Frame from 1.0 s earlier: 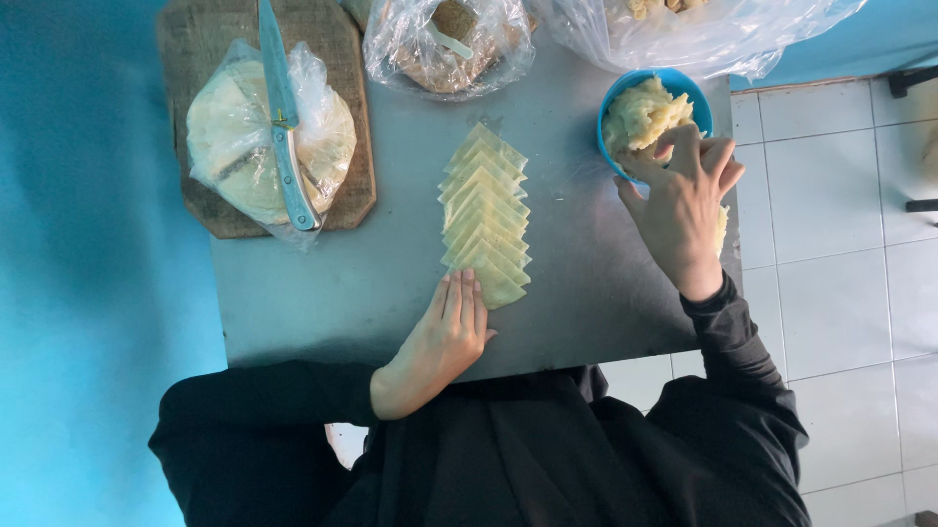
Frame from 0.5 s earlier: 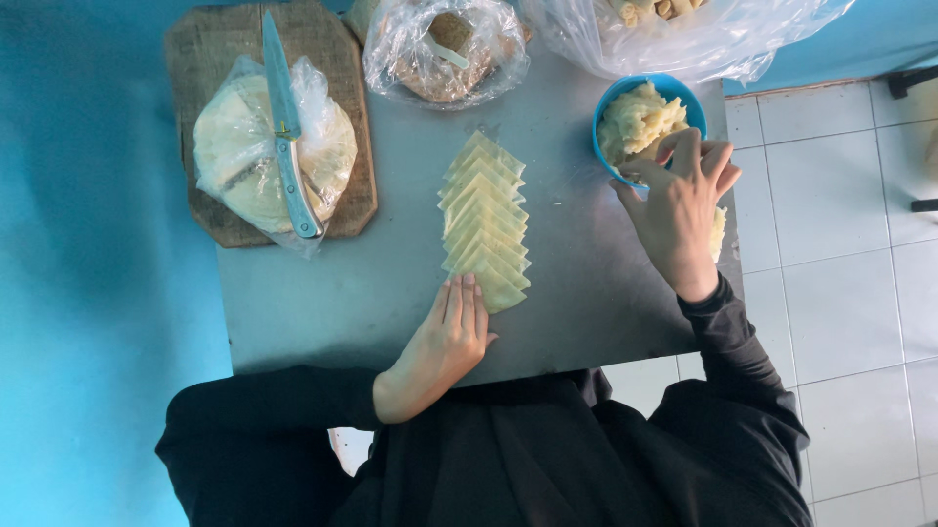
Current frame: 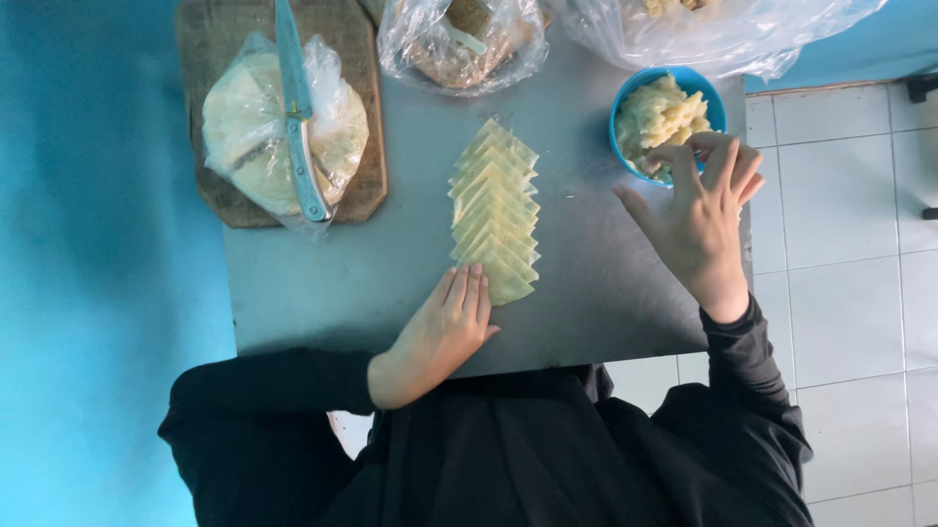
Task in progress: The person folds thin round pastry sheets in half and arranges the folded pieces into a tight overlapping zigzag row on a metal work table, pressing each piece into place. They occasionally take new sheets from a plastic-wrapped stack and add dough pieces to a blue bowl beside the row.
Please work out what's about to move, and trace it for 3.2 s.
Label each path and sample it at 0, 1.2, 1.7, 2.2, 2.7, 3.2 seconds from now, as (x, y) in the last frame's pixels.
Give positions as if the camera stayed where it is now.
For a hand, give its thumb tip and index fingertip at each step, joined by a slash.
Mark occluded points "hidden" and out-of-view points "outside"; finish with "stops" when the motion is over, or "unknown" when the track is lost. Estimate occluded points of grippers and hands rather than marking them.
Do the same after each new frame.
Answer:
left hand: (491, 330)/(478, 274) (478, 300)/(486, 265) (477, 292)/(484, 262) (493, 276)/(495, 240) (487, 261)/(489, 233) (479, 257)/(478, 230)
right hand: (620, 198)/(655, 166) (562, 209)/(509, 202) (549, 233)/(501, 228) (551, 213)/(506, 201) (557, 182)/(508, 167) (603, 180)/(605, 148)

